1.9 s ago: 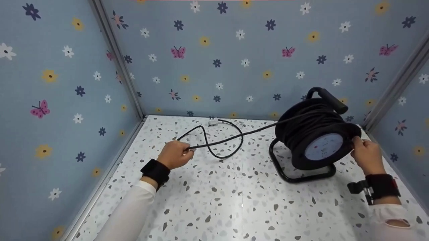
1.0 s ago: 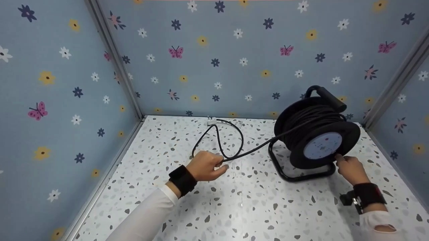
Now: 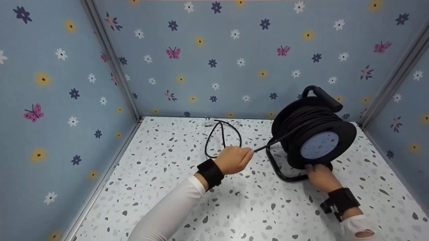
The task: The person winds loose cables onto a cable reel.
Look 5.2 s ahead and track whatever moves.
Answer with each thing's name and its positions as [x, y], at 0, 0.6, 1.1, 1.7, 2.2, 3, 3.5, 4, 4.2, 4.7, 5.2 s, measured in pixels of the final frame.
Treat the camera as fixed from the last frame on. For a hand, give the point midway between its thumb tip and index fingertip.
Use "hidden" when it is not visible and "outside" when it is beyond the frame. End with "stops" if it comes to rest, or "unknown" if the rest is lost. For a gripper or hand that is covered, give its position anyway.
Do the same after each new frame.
black cable with white plug: [239, 145] [232, 151] [238, 149] [230, 163] [210, 155] [167, 186] [180, 188] [201, 193] [199, 192] [191, 172] [200, 161]
left hand: [243, 154] [259, 151] [267, 149] [223, 152] [194, 157] [160, 152] [171, 150] [193, 188] [188, 187] [181, 172] [188, 165]
right hand: [303, 164] [292, 165] [288, 163] [290, 163] [289, 162] [290, 153] [292, 149] [292, 149] [292, 148] [297, 143] [316, 132]

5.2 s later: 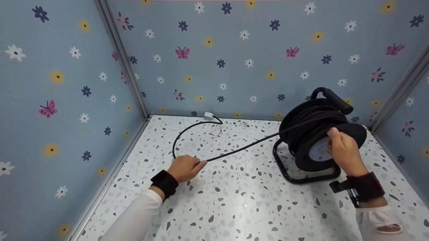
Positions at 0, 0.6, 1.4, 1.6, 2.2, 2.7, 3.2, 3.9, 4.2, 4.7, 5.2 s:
black cable with white plug: [206, 161] [227, 162] [225, 156] [231, 155] [235, 154] [229, 158] [217, 139] [213, 135] [219, 146] [229, 155] [240, 149]
left hand: [195, 164] [214, 165] [245, 162] [254, 160] [258, 166] [220, 156] [189, 146] [174, 146] [178, 152] [195, 161] [210, 156]
right hand: [325, 134] [344, 129] [359, 144] [354, 149] [350, 152] [341, 159] [341, 159] [337, 162] [328, 166] [313, 168] [299, 167]

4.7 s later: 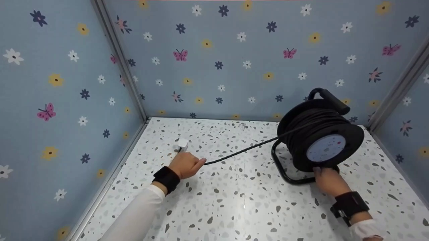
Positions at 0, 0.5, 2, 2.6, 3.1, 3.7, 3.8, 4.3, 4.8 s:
black cable with white plug: [228, 157] [239, 150] [268, 153] [256, 155] [259, 143] [276, 148] [280, 148] [288, 147] [290, 144]
left hand: [194, 162] [209, 158] [256, 158] [237, 159] [243, 154] [266, 156] [270, 153] [284, 148] [278, 144]
right hand: [311, 168] [297, 168] [312, 141] [323, 135] [342, 130] [354, 140] [353, 143] [350, 151] [339, 159]

